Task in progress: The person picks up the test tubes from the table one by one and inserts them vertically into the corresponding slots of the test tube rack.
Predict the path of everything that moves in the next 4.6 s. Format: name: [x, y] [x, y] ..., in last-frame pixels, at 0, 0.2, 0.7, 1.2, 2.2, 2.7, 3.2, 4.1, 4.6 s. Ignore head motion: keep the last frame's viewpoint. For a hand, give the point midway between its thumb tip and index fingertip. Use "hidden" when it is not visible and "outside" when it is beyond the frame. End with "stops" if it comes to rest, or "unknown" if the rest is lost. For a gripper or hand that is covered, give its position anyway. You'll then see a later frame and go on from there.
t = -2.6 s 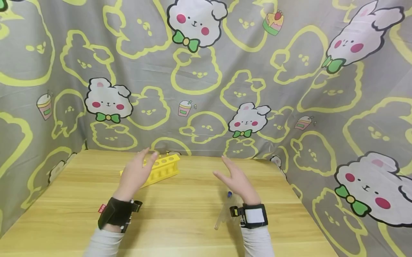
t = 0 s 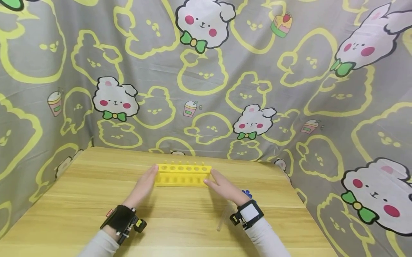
clear test tube with blue cap: [251, 212] [251, 212] [251, 212] [251, 212] [251, 212] [247, 220] [250, 220] [257, 200] [248, 186]
left hand: [159, 165] [165, 166] stops
right hand: [212, 175] [217, 178] [219, 180] [220, 181] [263, 200] [259, 207] [259, 207] [269, 189] [264, 173]

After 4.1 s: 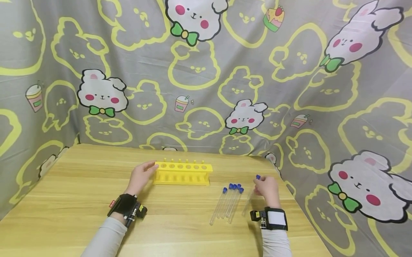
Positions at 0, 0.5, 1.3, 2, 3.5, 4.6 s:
clear test tube with blue cap: [251, 196] [245, 183] [209, 152] [180, 146] [165, 165] [164, 165]
right hand: [261, 183] [256, 168] [216, 137] [187, 131] [169, 153] [173, 152]

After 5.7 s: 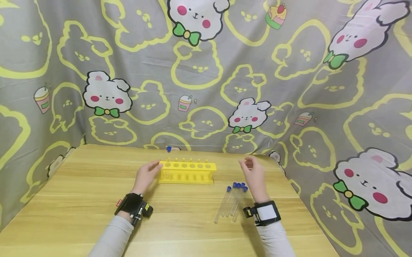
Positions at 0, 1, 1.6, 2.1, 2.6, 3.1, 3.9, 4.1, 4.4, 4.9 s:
clear test tube with blue cap: [239, 205] [239, 205] [240, 205] [241, 205] [244, 203] [246, 194] [232, 168] [222, 162] [208, 156] [190, 152]
right hand: [247, 161] [252, 192] [251, 193] [251, 192] [252, 191] [256, 180] [241, 153] [231, 148] [216, 142] [197, 139]

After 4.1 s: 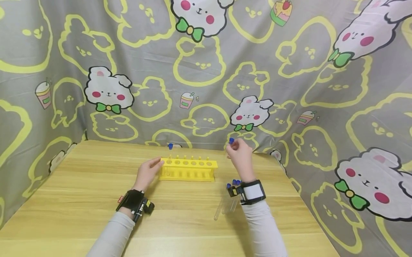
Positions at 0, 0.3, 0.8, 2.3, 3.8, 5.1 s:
clear test tube with blue cap: [225, 161] [210, 154] [192, 150] [178, 163] stops
right hand: [233, 146] [218, 140] [199, 137] [184, 152] [202, 149] [250, 178]

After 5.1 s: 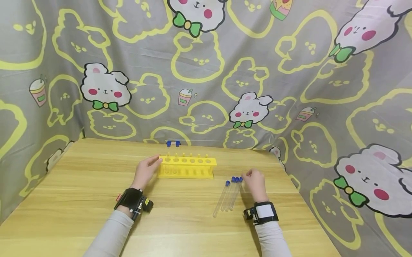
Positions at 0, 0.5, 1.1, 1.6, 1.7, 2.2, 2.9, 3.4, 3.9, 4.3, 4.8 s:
clear test tube with blue cap: [236, 195] [236, 195] [240, 197] [241, 198] [241, 198] [242, 198] [248, 186] [240, 165] [222, 153] [209, 145] [195, 146]
right hand: [249, 176] [247, 185] [247, 187] [247, 188] [247, 188] [249, 187] [256, 175] [248, 154] [230, 141] [215, 134] [202, 136]

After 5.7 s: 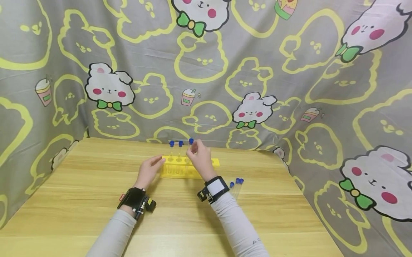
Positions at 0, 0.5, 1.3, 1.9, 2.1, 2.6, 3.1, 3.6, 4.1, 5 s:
right hand: [193, 149] [193, 153] [192, 152] [195, 151] [201, 151] [224, 153] [243, 162] [248, 178] [247, 187] [246, 189]

